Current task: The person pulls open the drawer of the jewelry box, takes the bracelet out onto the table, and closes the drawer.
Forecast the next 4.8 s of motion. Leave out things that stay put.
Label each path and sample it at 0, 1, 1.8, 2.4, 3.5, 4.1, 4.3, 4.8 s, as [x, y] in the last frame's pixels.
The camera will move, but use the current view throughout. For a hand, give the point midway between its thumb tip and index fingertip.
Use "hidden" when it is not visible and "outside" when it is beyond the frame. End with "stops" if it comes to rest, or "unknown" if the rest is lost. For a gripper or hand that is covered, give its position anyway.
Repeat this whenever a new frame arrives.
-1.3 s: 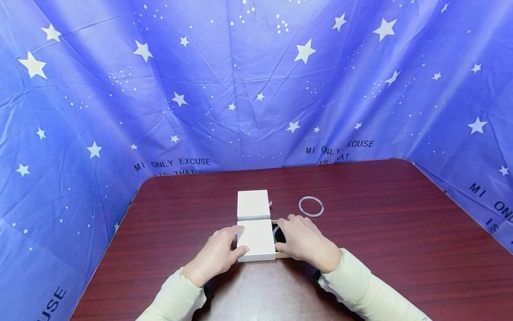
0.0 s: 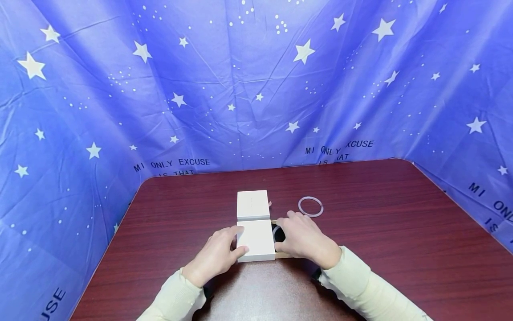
pale lavender bangle bracelet: [284, 235] [287, 232] [288, 231] [289, 231] [295, 229] [300, 229] [302, 229] [309, 228]
right hand: [281, 238] [289, 235] [290, 232] [291, 233] [296, 231] [303, 232] [305, 232] [311, 231]

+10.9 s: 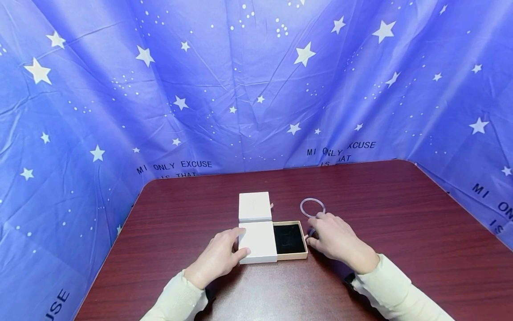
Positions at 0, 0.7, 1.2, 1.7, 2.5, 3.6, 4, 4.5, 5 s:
right hand: [317, 237] [316, 239] [315, 240] [313, 239] [311, 241] [307, 241] [305, 241] stops

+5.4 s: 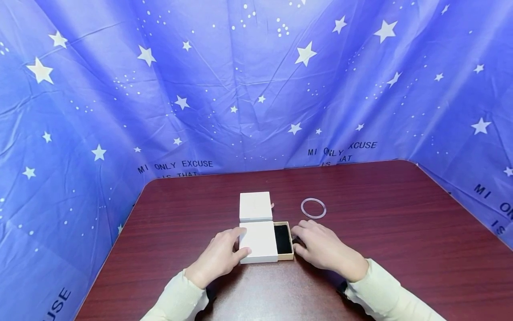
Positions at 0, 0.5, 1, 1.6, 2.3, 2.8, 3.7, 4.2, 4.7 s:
right hand: [300, 243] [299, 242] [297, 244] [294, 243] [291, 243] [288, 244] [284, 245] stops

